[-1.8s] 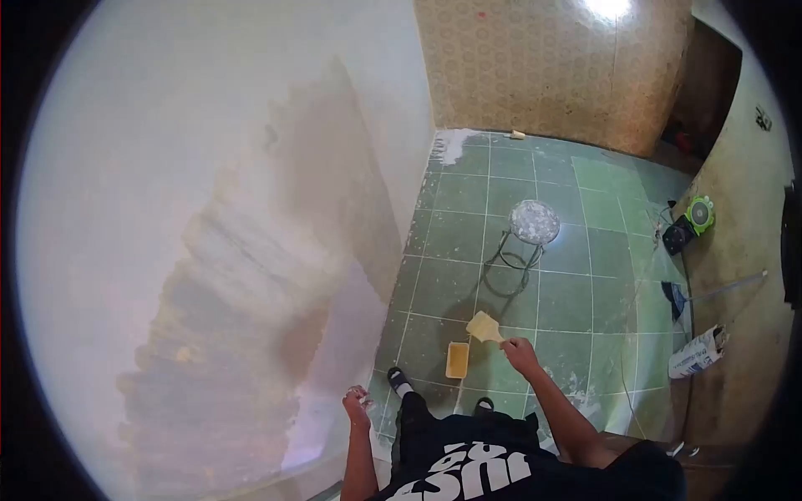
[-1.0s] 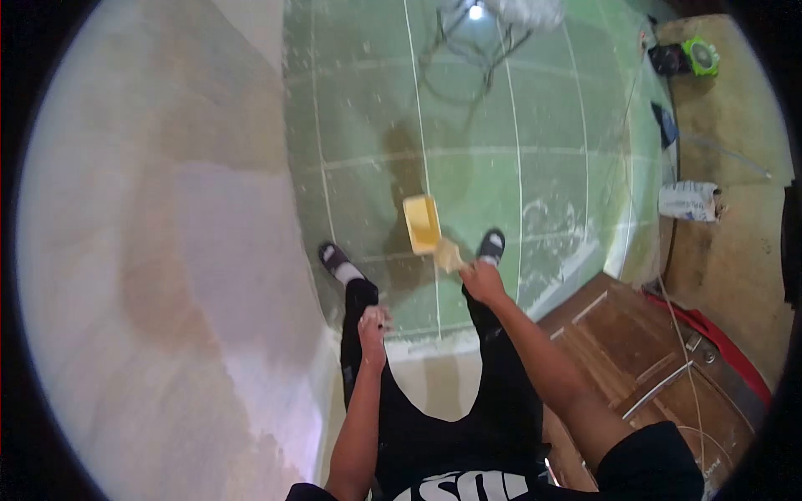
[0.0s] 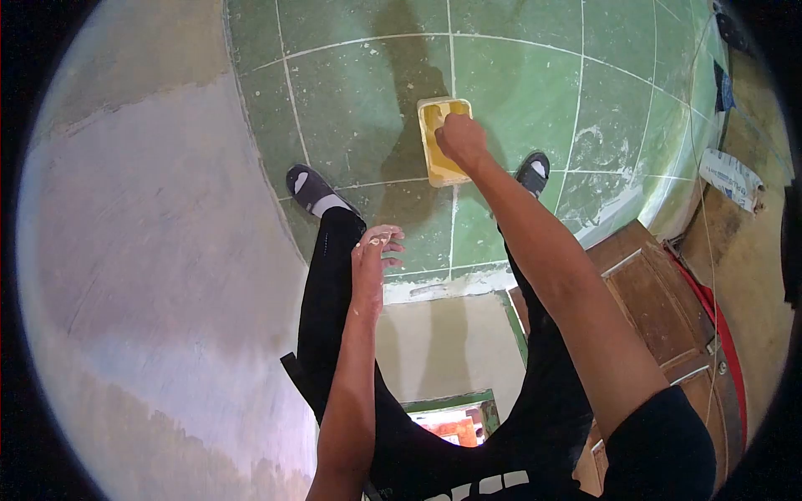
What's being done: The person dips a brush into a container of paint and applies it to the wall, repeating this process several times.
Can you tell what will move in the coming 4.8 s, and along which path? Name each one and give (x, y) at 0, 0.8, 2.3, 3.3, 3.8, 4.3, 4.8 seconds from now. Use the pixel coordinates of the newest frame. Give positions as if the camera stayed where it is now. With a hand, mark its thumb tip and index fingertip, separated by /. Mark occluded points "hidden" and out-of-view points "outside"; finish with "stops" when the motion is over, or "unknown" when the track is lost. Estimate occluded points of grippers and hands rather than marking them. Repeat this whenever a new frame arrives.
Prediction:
wide wooden paintbrush: (445, 114) (451, 130) (474, 171) (474, 163) (476, 162) (471, 176) (473, 160)
left hand: (384, 234)/(398, 231) (396, 233)/(408, 223) (407, 231)/(416, 224) stops
right hand: (444, 130)/(450, 131) (459, 144)/(467, 148) (500, 189)/(505, 181) (504, 181)/(507, 173) (506, 182)/(510, 177) (490, 189)/(491, 187) (492, 174)/(506, 175)

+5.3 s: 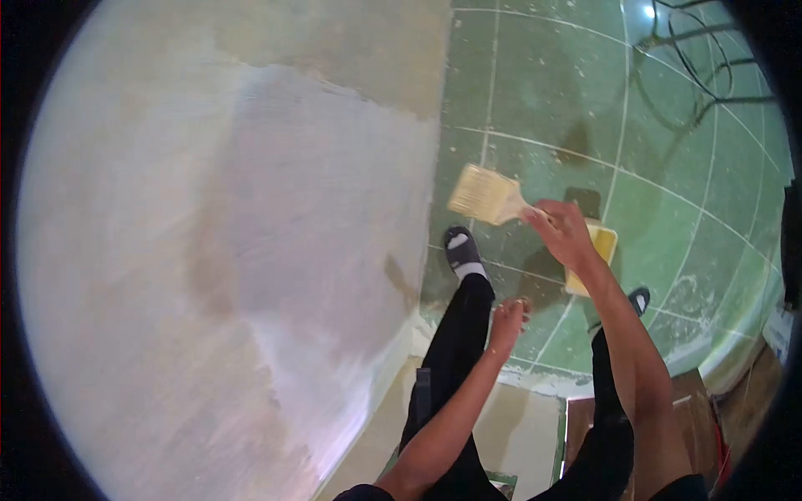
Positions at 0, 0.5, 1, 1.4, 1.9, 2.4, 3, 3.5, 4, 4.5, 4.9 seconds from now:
wide wooden paintbrush: (505, 202) (303, 92) (381, 89) (250, 61) (404, 121) (340, 90) (404, 121) (408, 121) (417, 116) (424, 123) (425, 127)
left hand: (520, 300)/(527, 301) (515, 283)/(523, 284) (523, 279)/(529, 284) (525, 280)/(532, 284) (520, 279)/(527, 281) (516, 272)/(524, 274) (514, 270)/(523, 274) (520, 270)/(524, 273) (515, 267)/(518, 270) (503, 259)/(515, 266) (506, 263)/(516, 270)
right hand: (527, 212)/(534, 219) (326, 87)/(357, 111) (398, 90)/(425, 101) (290, 56)/(343, 71) (417, 122)/(437, 134) (370, 92)/(402, 109) (419, 123)/(437, 128) (423, 122)/(440, 135) (431, 117)/(452, 123) (441, 126)/(454, 134) (439, 129)/(457, 134)

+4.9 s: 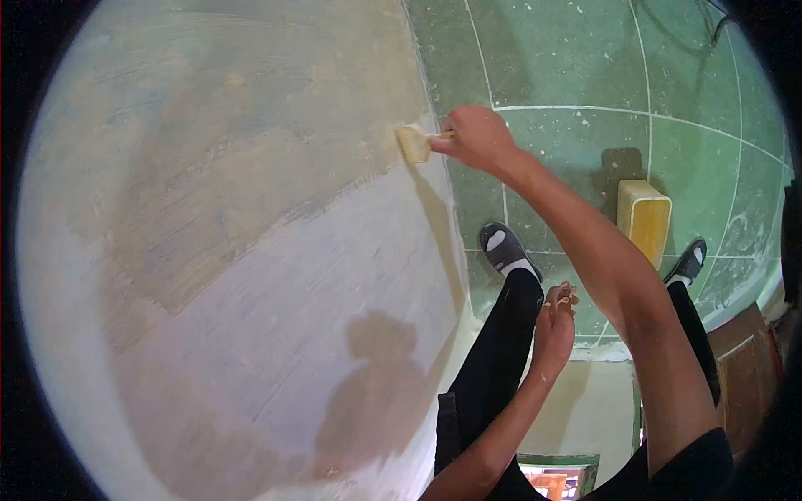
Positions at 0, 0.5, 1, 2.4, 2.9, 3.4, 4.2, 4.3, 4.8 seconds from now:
wide wooden paintbrush: (419, 144) (196, 299) (397, 163) (282, 146) (278, 132) (211, 138) (457, 125) (440, 131) (324, 170)
left hand: (563, 293)/(574, 292) (558, 311)/(568, 302) (562, 332)/(569, 321) (507, 371)/(522, 359) (506, 367)/(521, 355) (503, 371)/(516, 357) (545, 284)/(548, 272) (544, 287)/(548, 276) (544, 280)/(548, 278)
right hand: (437, 141)/(462, 138) (244, 322)/(305, 283) (415, 165)/(444, 169) (302, 143)/(364, 137) (302, 120)/(353, 139) (228, 137)/(289, 99) (465, 124)/(485, 120) (451, 135)/(469, 125) (369, 166)/(413, 155)

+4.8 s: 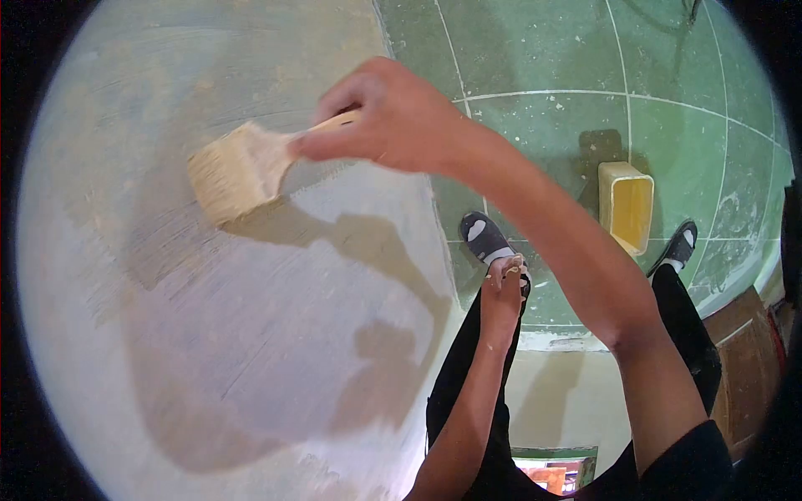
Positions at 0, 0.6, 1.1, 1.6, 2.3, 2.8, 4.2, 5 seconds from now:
wide wooden paintbrush: (269, 157) (640, 212) (641, 214) (637, 203) (652, 239) (652, 246) stops
left hand: (515, 263)/(521, 261) (549, 259)/(550, 252) (578, 258)/(572, 255) (576, 263)/(570, 261) (583, 266)/(579, 263) stops
right hand: (306, 149)/(354, 138) (659, 233)/(668, 238) (647, 228)/(647, 231) (640, 221)/(642, 224) (674, 262)/(676, 254) (674, 267)/(677, 259) (673, 268)/(675, 255) (676, 269)/(679, 261)

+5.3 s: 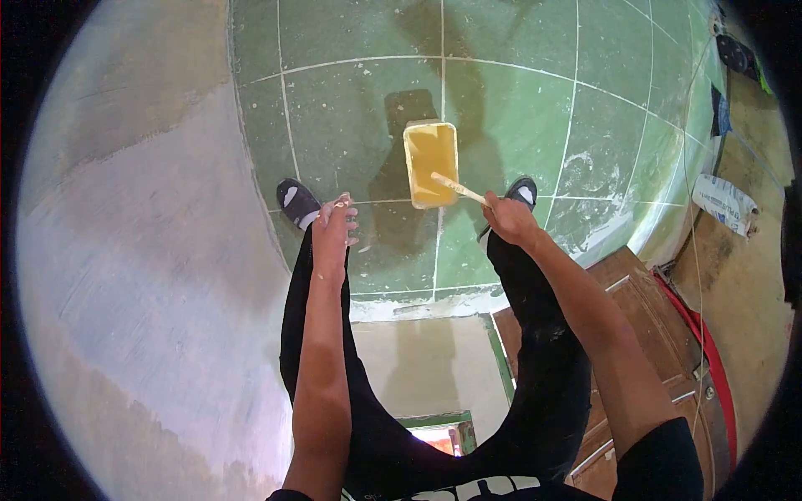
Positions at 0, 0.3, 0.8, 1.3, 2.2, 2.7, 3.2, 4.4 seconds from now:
wide wooden paintbrush: (457, 188) (458, 195) (459, 196) (460, 193) (453, 189) (319, 113) (176, 106) (165, 90)
left hand: (345, 198)/(350, 200) (345, 196)/(349, 199) (344, 195)/(348, 199) (338, 197)/(345, 199) (332, 192)/(340, 196) (271, 194)/(282, 195) (240, 186)/(256, 186) (221, 181)/(247, 181)
right hand: (485, 208)/(490, 199) (481, 210)/(487, 200) (491, 212)/(493, 204) (489, 213)/(494, 208) (478, 210)/(486, 199) (341, 116)/(356, 117) (185, 99)/(208, 102) (174, 85)/(206, 78)

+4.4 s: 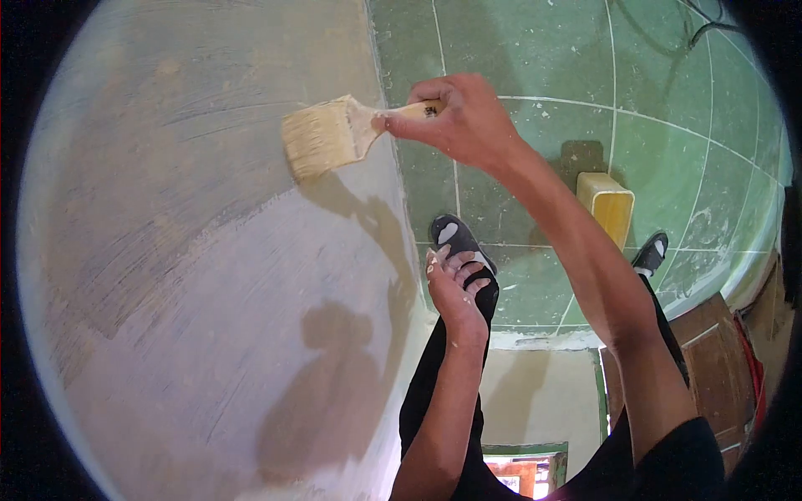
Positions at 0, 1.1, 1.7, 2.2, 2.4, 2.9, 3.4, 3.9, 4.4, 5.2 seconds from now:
wide wooden paintbrush: (356, 128) (373, 117) (389, 110) (403, 112) (402, 110) (393, 112) (371, 126) (399, 131) (157, 257) (344, 140)
left hand: (432, 253)/(450, 246) (421, 257)/(441, 248) (433, 253)/(451, 246) (430, 252)/(449, 243) (430, 252)/(449, 244) (423, 247)/(441, 239) (434, 250)/(451, 241) (442, 254)/(456, 245) (486, 290)/(487, 279) (470, 277)/(472, 269)
right hand: (381, 125)/(426, 121) (394, 119)/(429, 120) (403, 107)/(423, 96) (415, 110)/(440, 109) (411, 108)/(435, 102) (406, 112)/(431, 116) (387, 124)/(422, 121) (407, 130)/(438, 131) (184, 263)/(273, 210) (359, 146)/(400, 146)

